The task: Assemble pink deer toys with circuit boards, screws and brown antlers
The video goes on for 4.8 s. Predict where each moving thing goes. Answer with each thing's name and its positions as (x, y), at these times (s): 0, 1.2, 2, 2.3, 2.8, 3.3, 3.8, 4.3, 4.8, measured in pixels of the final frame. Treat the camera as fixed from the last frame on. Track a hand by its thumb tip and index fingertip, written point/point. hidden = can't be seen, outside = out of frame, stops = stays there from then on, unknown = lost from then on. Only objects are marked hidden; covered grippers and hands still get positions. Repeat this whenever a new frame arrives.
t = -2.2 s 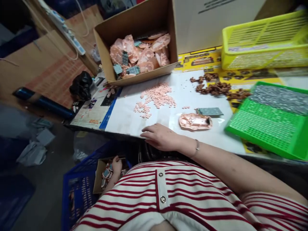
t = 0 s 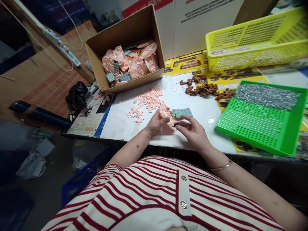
pink deer toy shell: (167, 116) (152, 105) (159, 113) (159, 115) (170, 126) (178, 142) (177, 140) (176, 147) (169, 125)
green circuit board: (182, 113) (156, 129) (159, 135) (158, 137) (179, 130) (183, 154) (182, 155) (186, 157) (178, 135)
left hand: (169, 117)/(169, 109) (132, 100)/(158, 90) (138, 119)/(166, 93) (143, 125)/(165, 95) (165, 120)/(180, 114) (179, 130)/(188, 131) (174, 123)/(188, 127) (183, 128)/(184, 131) (174, 113)/(171, 113)
right hand: (176, 126)/(180, 118) (178, 125)/(175, 119) (165, 138)/(163, 135) (164, 138)/(166, 135) (185, 135)/(182, 134) (183, 133)/(178, 131) (183, 129)/(180, 127) (181, 132)/(174, 127) (181, 144)/(178, 129)

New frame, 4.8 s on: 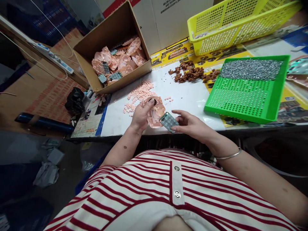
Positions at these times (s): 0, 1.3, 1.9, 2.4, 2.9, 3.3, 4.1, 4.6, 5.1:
pink deer toy shell: (155, 112) (165, 130) (166, 130) (167, 131) (167, 131) (168, 130) (167, 131) (166, 129) (166, 128)
green circuit board: (169, 122) (178, 113) (183, 115) (180, 112) (175, 114) (180, 113) (172, 118) (168, 126) (168, 127)
left hand: (157, 100)/(158, 101) (170, 120)/(170, 119) (171, 120)/(172, 118) (172, 123)/(171, 120) (167, 124)/(170, 116) stops
right hand: (170, 128)/(169, 116) (176, 113)/(180, 105) (180, 115)/(183, 108) (177, 112)/(178, 105) (173, 123)/(175, 109) (174, 120)/(179, 111) (175, 120)/(173, 116) (175, 133)/(167, 129) (175, 136)/(167, 130)

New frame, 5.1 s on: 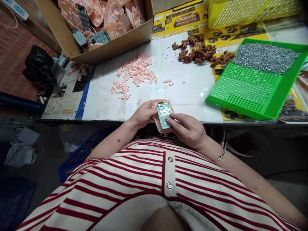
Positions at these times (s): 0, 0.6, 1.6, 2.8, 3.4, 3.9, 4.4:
pink deer toy shell: (163, 117) (163, 117) (162, 116) (177, 104) stops
green circuit board: (165, 116) (164, 116) (163, 115) (177, 104) stops
left hand: (167, 112)/(169, 105) (167, 110)/(169, 104) (165, 110)/(167, 104) (189, 103)/(185, 92) (188, 103)/(184, 94) stops
right hand: (170, 125)/(164, 119) (170, 125)/(165, 119) (163, 131)/(162, 118) (179, 111)/(178, 95) (178, 111)/(176, 98) stops

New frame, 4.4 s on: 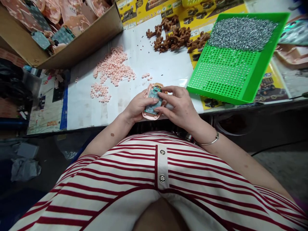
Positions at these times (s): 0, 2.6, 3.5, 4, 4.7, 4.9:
pink deer toy shell: (153, 102) (173, 100) (172, 108) stops
green circuit board: (154, 101) (173, 100) (173, 109) stops
electric screwdriver: hidden outside (230, 41) (230, 41) (240, 36) (291, 25)
left hand: (162, 101)/(162, 90) (183, 97)/(184, 90) (182, 109)/(184, 99) (181, 108)/(186, 98) (182, 109)/(184, 102) (181, 107)/(182, 102)
right hand: (155, 110)/(154, 95) (230, 61)/(223, 51) (225, 34)/(222, 55) (217, 45)/(219, 47) (224, 43)/(229, 34) (285, 18)/(269, 41)

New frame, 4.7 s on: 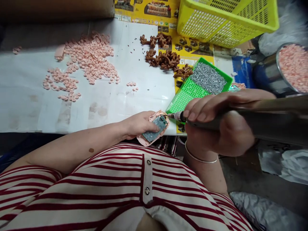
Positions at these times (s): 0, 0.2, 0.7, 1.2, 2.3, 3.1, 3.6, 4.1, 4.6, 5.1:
pink deer toy shell: (154, 128) (153, 127) (154, 126) (153, 119) (151, 109) (147, 113) (113, 107) (115, 108) (114, 110) (112, 112)
green circuit board: (154, 128) (154, 127) (154, 126) (153, 119) (152, 109) (148, 113) (113, 106) (116, 107) (115, 110) (113, 111)
electric screwdriver: (245, 120) (269, 121) (272, 114) (266, 116) (237, 149) (296, 164) (278, 135) stops
brown antler piece: hidden hidden hidden hidden hidden hidden hidden (149, 69) (127, 87) (126, 89)
left hand: (162, 132)/(165, 125) (162, 130)/(163, 124) (164, 129)/(163, 122) (163, 119)/(162, 110) (159, 111)/(159, 102) (155, 114)/(155, 107) (119, 106)/(124, 95) (120, 108)/(126, 98) (120, 112)/(127, 102) (118, 114)/(126, 104)
right hand: (229, 114)/(233, 108) (266, 113)/(249, 121) (230, 103)/(236, 95) (230, 103)/(238, 96) (197, 136)/(200, 124) (257, 144)/(283, 130) unknown

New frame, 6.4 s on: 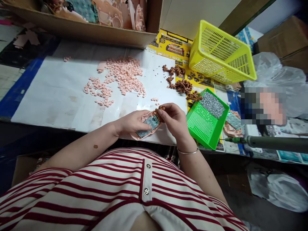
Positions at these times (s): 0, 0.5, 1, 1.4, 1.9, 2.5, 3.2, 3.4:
pink deer toy shell: (147, 126) (94, 101) (25, 93) hidden hidden hidden (27, 109) (27, 109)
green circuit board: (148, 125) (94, 99) (22, 93) hidden hidden hidden (22, 108) (22, 108)
brown antler piece: (158, 112) (100, 78) (34, 77) hidden hidden hidden (36, 87) (36, 87)
pink deer toy shell: hidden hidden outside outside outside (150, 65) (152, 122) (142, 116)
green circuit board: hidden hidden hidden hidden outside (147, 97) (151, 134) (146, 134)
left hand: (155, 130)/(156, 122) (99, 97)/(96, 87) (23, 50)/(10, 40) (101, 17)/(104, 5) outside (156, 58)/(144, 50) (154, 113)/(156, 109) (143, 110)/(147, 106)
right hand: (157, 110)/(160, 109) (164, 108)/(159, 109) (152, 114)/(150, 116) (153, 111)/(150, 115) (154, 111)/(151, 116) (150, 116)/(151, 96) (169, 108)/(155, 104) (170, 107)/(159, 106)

